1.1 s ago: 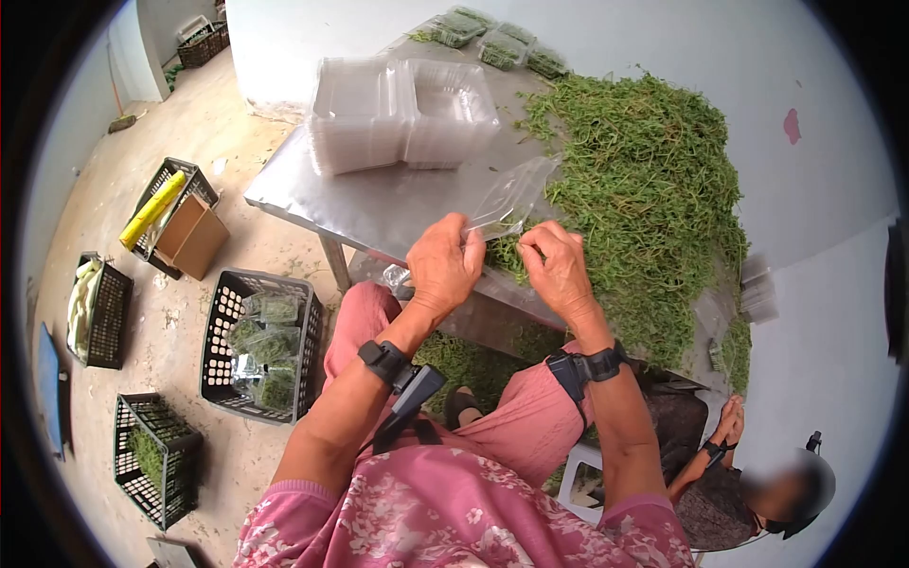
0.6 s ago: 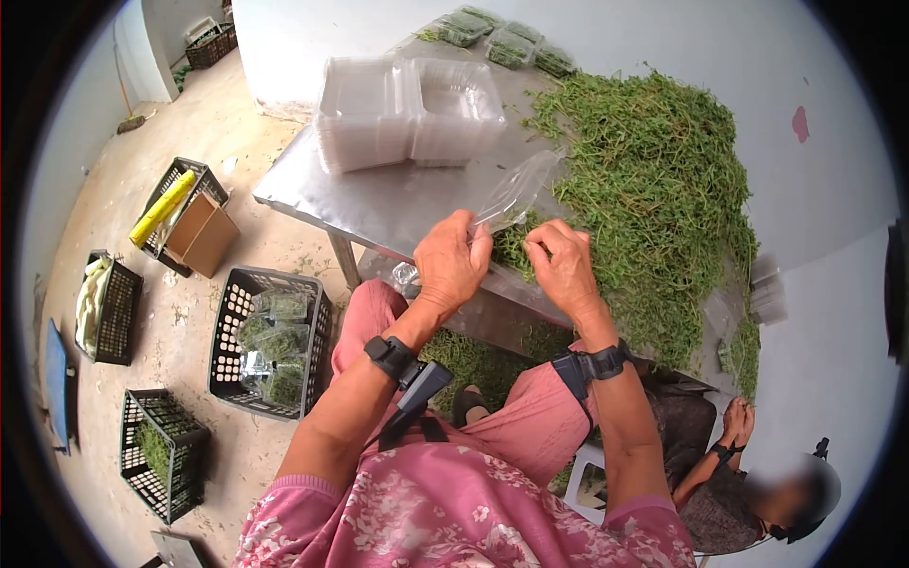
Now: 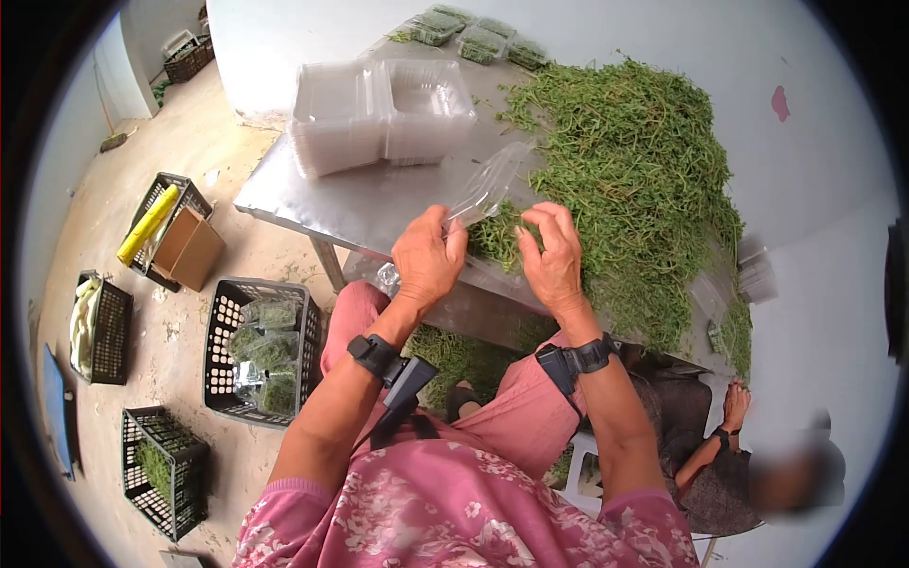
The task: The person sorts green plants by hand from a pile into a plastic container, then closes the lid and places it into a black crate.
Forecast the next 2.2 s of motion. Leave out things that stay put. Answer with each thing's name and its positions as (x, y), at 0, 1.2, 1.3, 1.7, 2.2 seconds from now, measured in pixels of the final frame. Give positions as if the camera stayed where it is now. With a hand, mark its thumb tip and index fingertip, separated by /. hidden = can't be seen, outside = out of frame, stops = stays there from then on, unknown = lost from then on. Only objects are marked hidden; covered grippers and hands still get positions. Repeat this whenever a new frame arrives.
right hand: (525, 233)/(529, 222) (613, 272)/(616, 254) (614, 272)/(616, 258) (623, 254)/(627, 249) (607, 251)/(612, 249)

